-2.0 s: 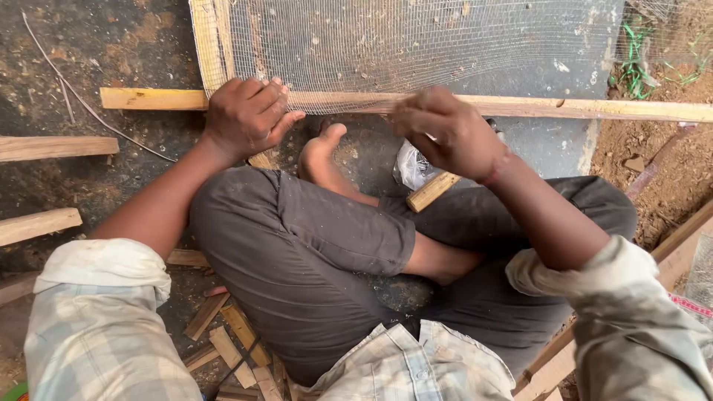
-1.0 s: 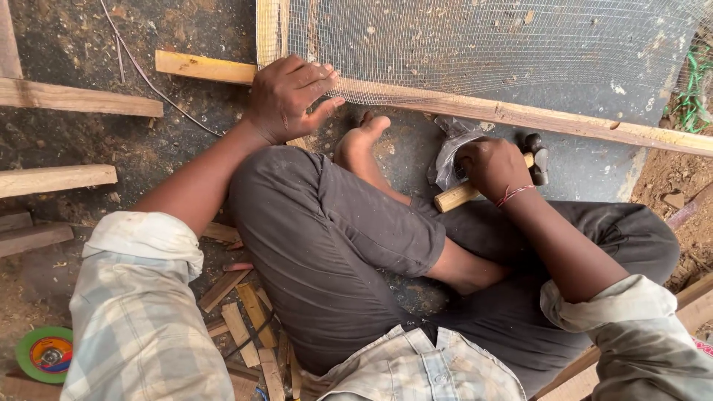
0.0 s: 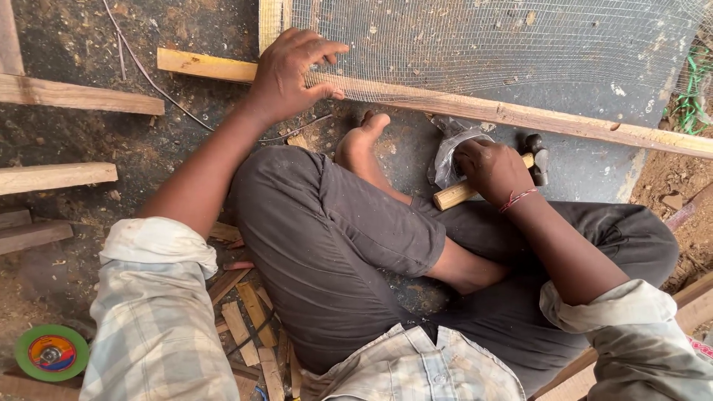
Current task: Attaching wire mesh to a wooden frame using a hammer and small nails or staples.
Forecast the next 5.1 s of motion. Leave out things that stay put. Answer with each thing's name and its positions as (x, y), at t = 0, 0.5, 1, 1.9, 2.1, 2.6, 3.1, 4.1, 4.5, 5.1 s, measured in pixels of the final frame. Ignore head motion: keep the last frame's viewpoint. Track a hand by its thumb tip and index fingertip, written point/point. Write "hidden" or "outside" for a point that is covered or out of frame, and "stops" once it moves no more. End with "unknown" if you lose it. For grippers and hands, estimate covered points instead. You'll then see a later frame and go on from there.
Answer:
wooden-handled ball-peen hammer: (472, 187) (472, 187) (472, 187) (472, 187) (472, 187) (472, 187) (525, 173) (313, 102) (318, 97) (330, 108)
small metal nail: hidden (468, 154) (338, 68) (336, 71) (336, 69) (340, 71) (343, 75) (337, 82) (338, 82) hidden
left hand: (341, 96)/(344, 49) (342, 94)/(337, 59) (337, 93)/(337, 69) (336, 82)/(328, 66) (336, 75)/(330, 67) (338, 75)/(332, 69) (340, 82)/(338, 72) (336, 85)/(331, 77) (337, 84)/(330, 78) (340, 94)/(331, 37)
right hand: (459, 158)/(459, 154) (472, 158)/(466, 150) (350, 74)/(346, 68) (347, 74)/(342, 69) (353, 75)/(343, 72) (490, 163)/(525, 137) (500, 172)/(550, 143) (371, 140)/(368, 129) (372, 146)/(371, 129) (366, 142)/(367, 148)

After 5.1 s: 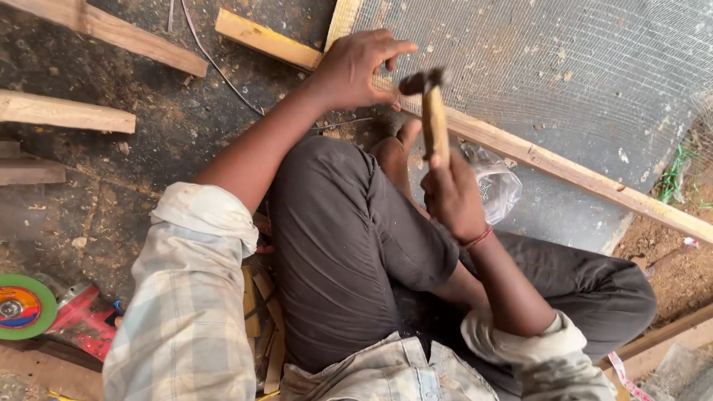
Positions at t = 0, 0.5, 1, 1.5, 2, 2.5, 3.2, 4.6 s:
wooden-handled ball-peen hammer: (435, 120) (435, 125) (442, 121) (493, 100) (483, 115) (434, 140) (456, 210) (456, 210)
left hand: (402, 101)/(416, 45) (395, 111)/(418, 46) (394, 112)/(417, 47) (391, 116)/(416, 47) (389, 113)/(417, 48) (384, 107)/(416, 46) (491, 63)/(525, 6) (479, 139)/(525, 101)
right hand: (435, 157)/(426, 161) (437, 156)/(431, 171) (449, 152)/(437, 171) (521, 108)/(496, 146) (491, 158)/(478, 184) (445, 167)/(448, 176) (630, 113)/(611, 124) (470, 198)/(473, 185)

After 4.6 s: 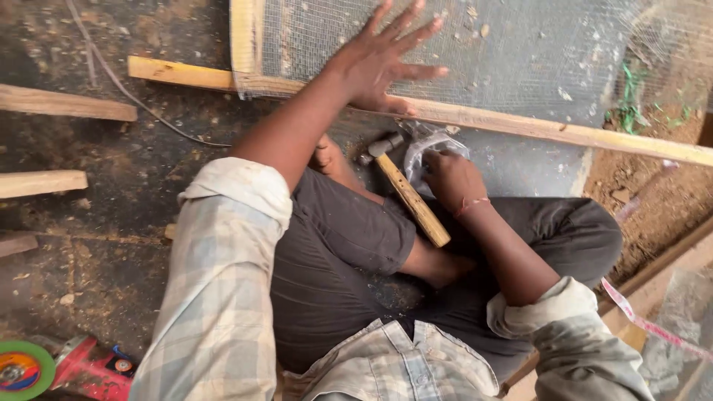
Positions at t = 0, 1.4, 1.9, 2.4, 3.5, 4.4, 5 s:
wooden-handled ball-peen hammer: (405, 192) (405, 192) (405, 192) (405, 192) (405, 192) (463, 119) (461, 116)
left hand: (413, 117)/(445, 71) (366, 106)/(383, 78) (371, 107)/(384, 73) (377, 122)/(387, 81) (387, 93)/(381, 95) (387, 95)/(380, 99) (386, 98)/(378, 100)
right hand: (426, 176)/(427, 163) (403, 92)/(403, 90) (401, 91)/(399, 87) (399, 88)/(395, 83) (400, 100)/(398, 79) (443, 169)/(445, 166) (428, 179)/(436, 177)

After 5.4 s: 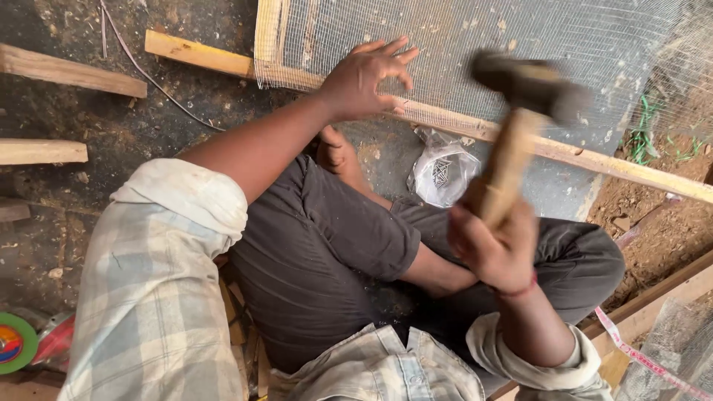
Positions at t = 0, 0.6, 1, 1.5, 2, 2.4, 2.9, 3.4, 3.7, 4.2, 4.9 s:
wooden-handled ball-peen hammer: (511, 145) (629, 201) (462, 121) (441, 130) (439, 124) (528, 121) (436, 138) (405, 165) (429, 190) stops
wooden frame with wire mesh: (466, 76) (466, 76) (466, 76) (466, 76) (466, 76) (466, 76) (466, 76) (466, 76) (466, 76) (471, 57) (464, 42)
left hand: (399, 107)/(402, 89) (395, 124)/(406, 71) (394, 124)/(410, 62) (393, 123)/(408, 66) (389, 123)/(410, 63) (386, 126)/(411, 64) (381, 124)/(411, 66) (378, 116)/(413, 58) (372, 118)/(416, 56) (340, 65)/(393, 8) (461, 57)/outside
right hand: (456, 209)/(461, 214) (497, 220)/(497, 239) (441, 179)/(446, 178) (430, 176)/(434, 171) (438, 163)/(437, 145) (488, 164)/(500, 148) (443, 165)/(458, 143) (431, 192)/(419, 159) (541, 177)/(580, 144) (544, 166)/(560, 153) (657, 120)/(596, 131)

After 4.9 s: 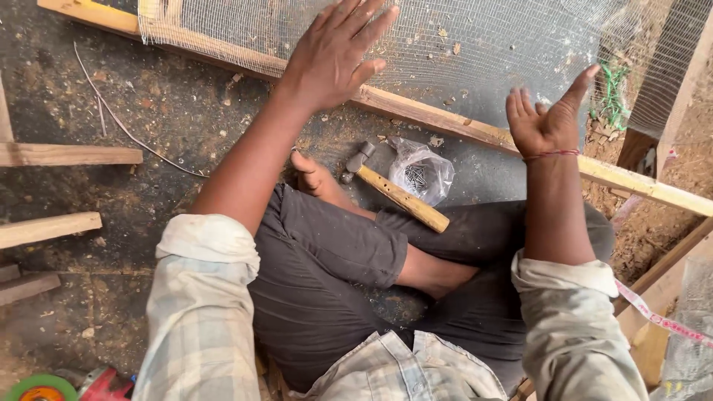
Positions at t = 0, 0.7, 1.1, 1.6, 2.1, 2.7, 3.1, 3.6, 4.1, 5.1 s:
small metal nail: hidden hidden hidden hidden hidden hidden hidden hidden (394, 151) (352, 83)
left hand: (381, 66)/(390, 8) (395, 94)/(397, 38) (393, 96)/(395, 39) (391, 99)/(391, 45) (390, 99)/(392, 46) (352, 82)/(354, 70) (355, 94)/(354, 83) (349, 88)/(357, 84) (346, 92)/(356, 85) (351, 90)/(347, 77)
right hand: (592, 79)/(548, 101) (531, 131)/(524, 137) (513, 156)/(527, 153) (387, 133)/(393, 69) (390, 121)/(384, 80) (391, 122)/(386, 81) (394, 132)/(392, 94) (411, 175)/(404, 171) (399, 156)/(395, 152) (361, 84)/(353, 75)

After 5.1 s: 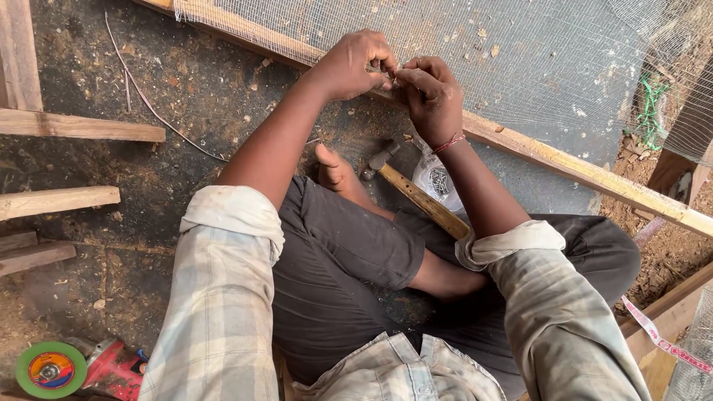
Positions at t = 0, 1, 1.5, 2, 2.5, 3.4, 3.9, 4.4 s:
wooden-handled ball-peen hammer: (418, 196) (415, 151) (430, 119) (432, 114) (429, 115) (566, 99) (492, 93) (473, 91)
left hand: (392, 87)/(389, 73) (391, 85)/(390, 78) (388, 80)/(391, 77) (388, 80)/(390, 76) (389, 100)/(419, 41) (388, 105)/(418, 45) stops
right hand: (406, 81)/(399, 72) (430, 198)/(426, 204) (436, 158)/(449, 121) (438, 155)/(447, 123) (444, 145)/(452, 120) (513, 171)/(555, 132) (485, 143)/(489, 109) (464, 145)/(470, 117)

